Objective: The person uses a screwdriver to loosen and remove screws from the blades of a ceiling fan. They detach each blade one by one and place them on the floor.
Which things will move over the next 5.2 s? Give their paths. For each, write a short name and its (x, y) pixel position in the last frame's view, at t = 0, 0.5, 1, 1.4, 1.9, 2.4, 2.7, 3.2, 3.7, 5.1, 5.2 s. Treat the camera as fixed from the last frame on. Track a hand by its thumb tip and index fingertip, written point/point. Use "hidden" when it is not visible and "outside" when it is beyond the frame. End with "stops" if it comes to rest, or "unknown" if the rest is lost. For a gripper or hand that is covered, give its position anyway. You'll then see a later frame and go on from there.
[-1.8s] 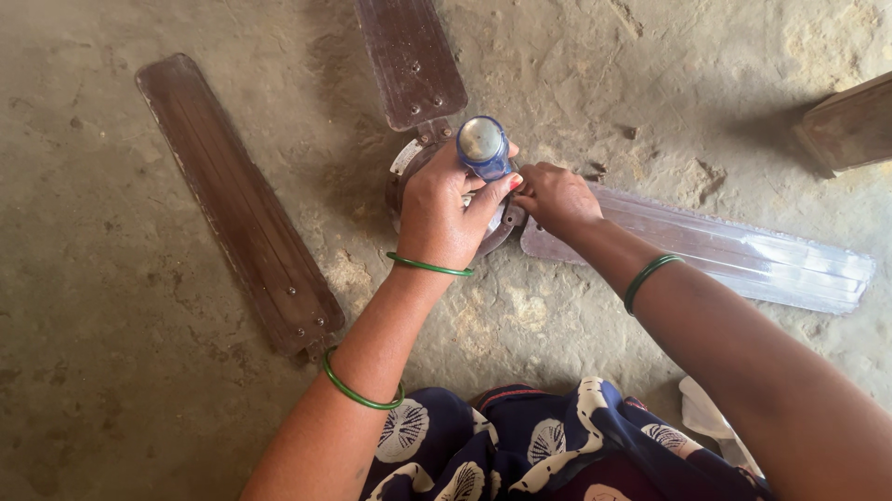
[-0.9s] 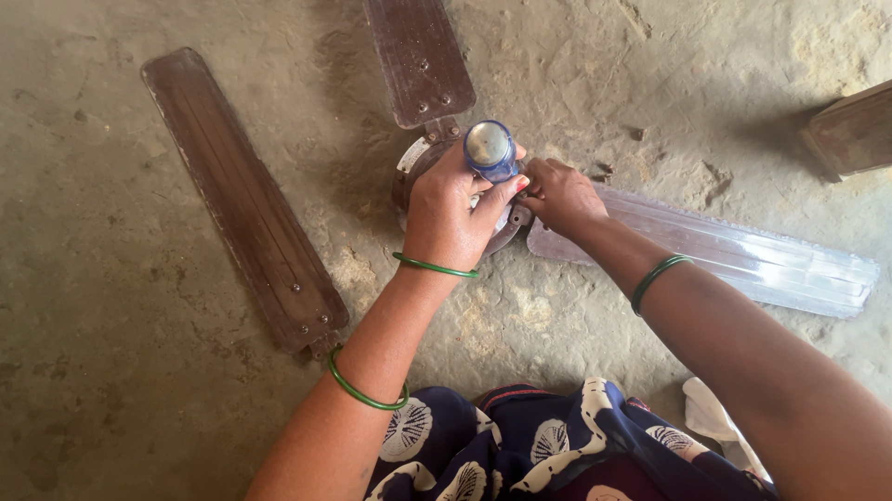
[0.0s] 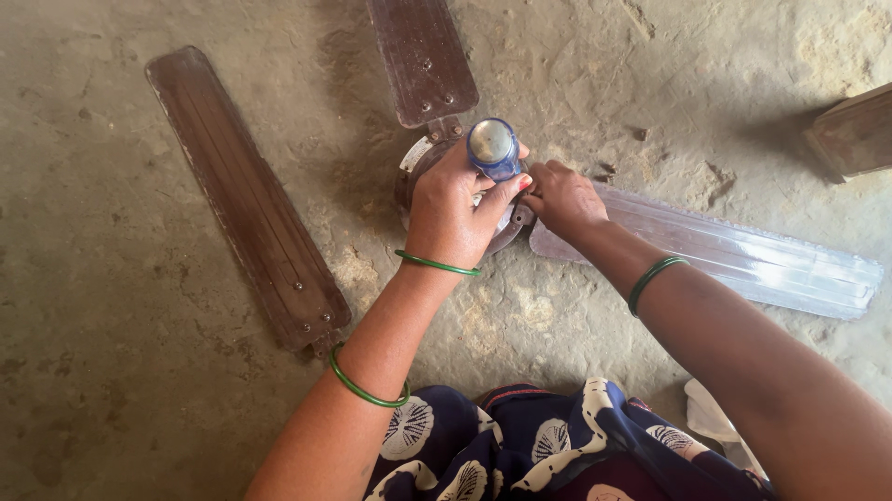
blue-handled screwdriver: (499, 163) (499, 164) (492, 166) (502, 166) (537, 142) (633, 171) (638, 177) (641, 168) (623, 140) (424, 200) (400, 212)
brown fan blade: (707, 252) (707, 252) (707, 252) (707, 252) (707, 252) (720, 242) (710, 234) (704, 238) (630, 228) (353, 140) (346, 147)
small metal screw: (531, 188) (531, 189) (601, 162) (596, 173) stops
left hand: (526, 177)/(518, 150) (527, 177)/(517, 150) (518, 180)/(514, 156) (527, 182)/(523, 155) (569, 157)/(560, 132) (558, 176)/(553, 165) (575, 179)/(567, 170) (580, 182)/(564, 181) (532, 177)/(517, 176) (267, 214)/(268, 222) (271, 229)/(275, 238)
right hand: (522, 197)/(535, 184) (525, 190)/(531, 181) (599, 165)/(606, 157) (629, 161)/(637, 156) (562, 201)/(556, 169) (646, 203)/(630, 207) (642, 205)/(628, 211) (641, 195)/(625, 200) (622, 166)/(604, 172) (414, 222)/(412, 217) (395, 233)/(390, 229)

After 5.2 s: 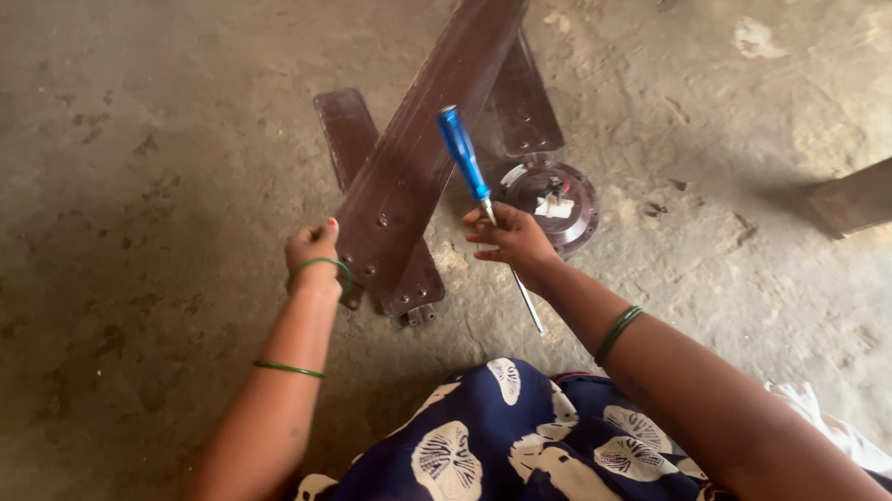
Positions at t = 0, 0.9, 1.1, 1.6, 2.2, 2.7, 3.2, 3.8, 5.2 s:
blue-handled screwdriver: (486, 206) (507, 223) (512, 224) (525, 222) (601, 152) (637, 52) (647, 33) (643, 29) (636, 31)
brown fan blade: (425, 139) (391, 179) (390, 174) stops
left hand: (333, 218)/(334, 229) (334, 269)/(338, 278) (334, 272)/(336, 277) (342, 272)/(321, 269) (566, 110)/(542, 76) outside (628, 55)/outside (624, 68)/(623, 14) (620, 76)/(623, 15)
right hand: (480, 227)/(473, 223) (505, 250)/(496, 241) (508, 242)/(499, 240) (526, 249)/(514, 240) (594, 184)/(580, 175) (622, 78)/(617, 45) (686, 33)/outside (636, 52)/outside (635, 51)/outside

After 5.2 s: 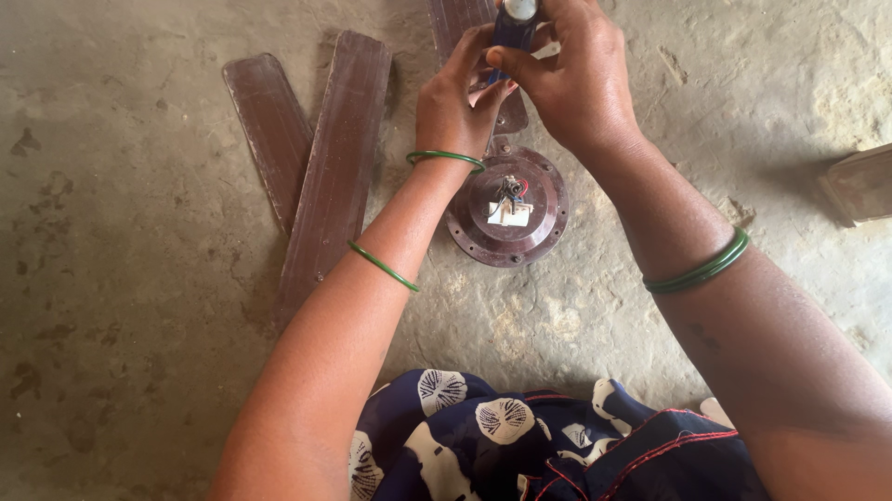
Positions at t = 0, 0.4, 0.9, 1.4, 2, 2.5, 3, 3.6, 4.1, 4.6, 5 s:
blue-handled screwdriver: (509, 39) (510, 39) (520, 42) (517, 47) (510, 79) (510, 86) (513, 95) (507, 84) stops
left hand: (515, 79)/(504, 26) (511, 82)/(503, 26) (511, 92)/(506, 47) (514, 90)/(507, 50) (522, 91)/(513, 53) (525, 98)/(515, 79) (531, 104)/(521, 78) (509, 94)/(513, 57) (520, 91)/(514, 37) stops
right hand: (499, 56)/(513, 7) (494, 55)/(512, 9) (502, 47)/(517, 17) (503, 48)/(519, 22) outside/(513, 15) (507, 5)/(514, 22) outside (475, 13)/(498, 35) (492, 7)/(505, 13) (491, 11)/(503, 15) (491, 11)/(506, 30)

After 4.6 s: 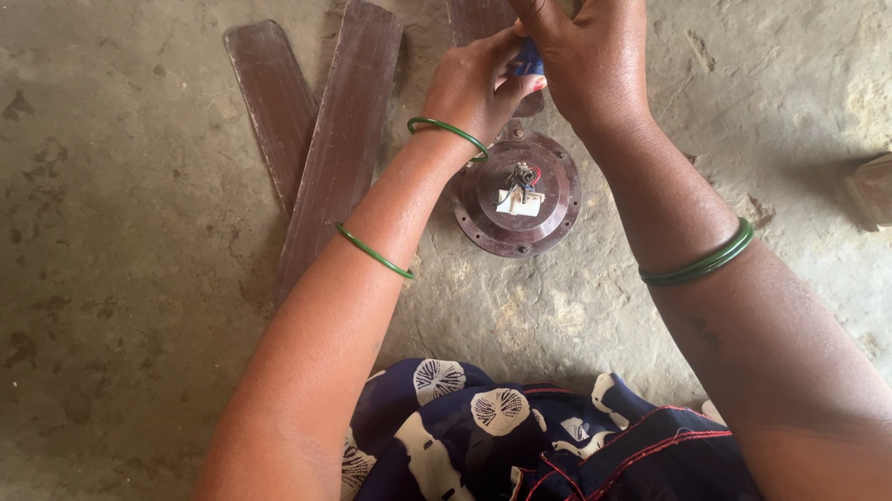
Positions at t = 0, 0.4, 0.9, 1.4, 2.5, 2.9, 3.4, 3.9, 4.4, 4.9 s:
blue-handled screwdriver: (525, 61) (524, 65) (526, 88) (527, 93) (528, 92) (520, 86) (521, 77) (520, 72) stops
left hand: (540, 80)/(534, 28) (536, 77)/(533, 29) (542, 96)/(528, 57) (544, 101)/(540, 70) (541, 102)/(532, 75) (536, 98)/(524, 66) (525, 83)/(539, 47) (523, 81)/(540, 41) stops
right hand: outside outside/(528, 13) (497, 9)/(493, 12) (511, 3)/(518, 10) (506, 21)/(500, 18) (523, 20)/(501, 4) (498, 14)/(518, 6) (494, 8)/outside (493, 7)/outside outside

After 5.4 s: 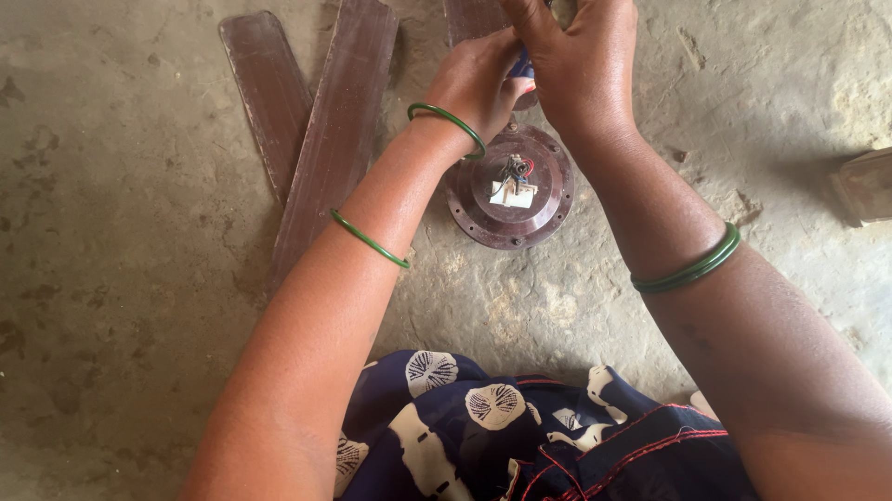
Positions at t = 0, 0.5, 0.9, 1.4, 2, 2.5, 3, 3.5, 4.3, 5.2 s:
blue-handled screwdriver: (520, 65) (520, 67) (519, 71) (535, 44) (525, 52) (519, 55) (524, 48) (523, 51) (521, 56) (523, 65)
left hand: (521, 74)/(540, 37) (521, 71)/(538, 44) (523, 78)/(530, 49) (536, 87)/(524, 45) (530, 76)/(527, 37) (532, 75)/(527, 29) (516, 75)/(521, 30) (520, 82)/(523, 27) (513, 85)/(514, 47) (522, 91)/(522, 55)
right hand: outside outside (498, 7)/(532, 18) (512, 56)/(549, 12) (517, 38)/(546, 22) (516, 62)/(535, 30) (514, 59)/(530, 32) (508, 59)/(532, 35) (516, 78)/(528, 38) (502, 85)/(518, 50)

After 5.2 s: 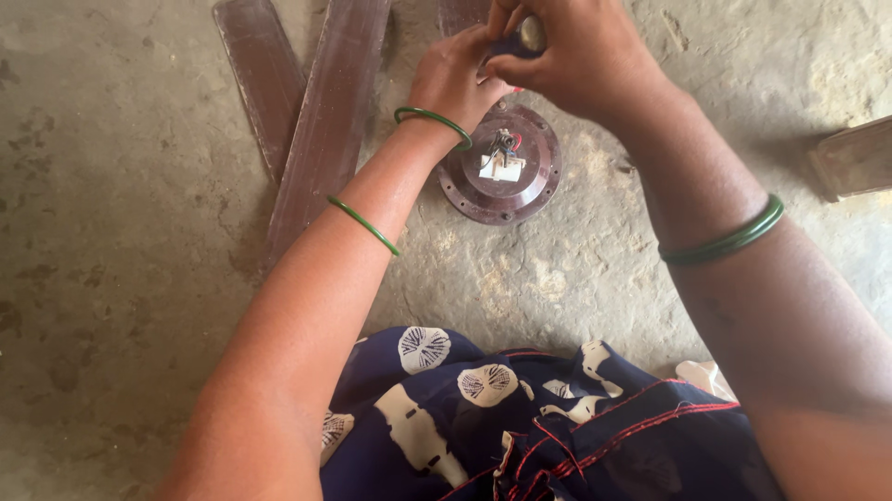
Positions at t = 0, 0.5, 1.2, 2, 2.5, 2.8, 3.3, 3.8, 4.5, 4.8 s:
blue-handled screwdriver: (513, 46) (516, 38) (512, 48) (515, 50) (518, 42) (514, 48) (521, 35) (519, 26) stops
left hand: (513, 73)/(513, 37) (510, 75)/(511, 28) (512, 71)/(512, 40) (517, 79)/(516, 39) (521, 76)/(514, 29) (523, 69)/(521, 29) (524, 72)/(521, 30) (521, 61)/(531, 4) stops
right hand: (493, 65)/(508, 30) (503, 59)/(514, 24) (505, 65)/(507, 27) (493, 74)/(518, 25) (516, 56)/(515, 25) (506, 51)/(507, 25) (511, 59)/(516, 16) (512, 52)/(523, 18) stops

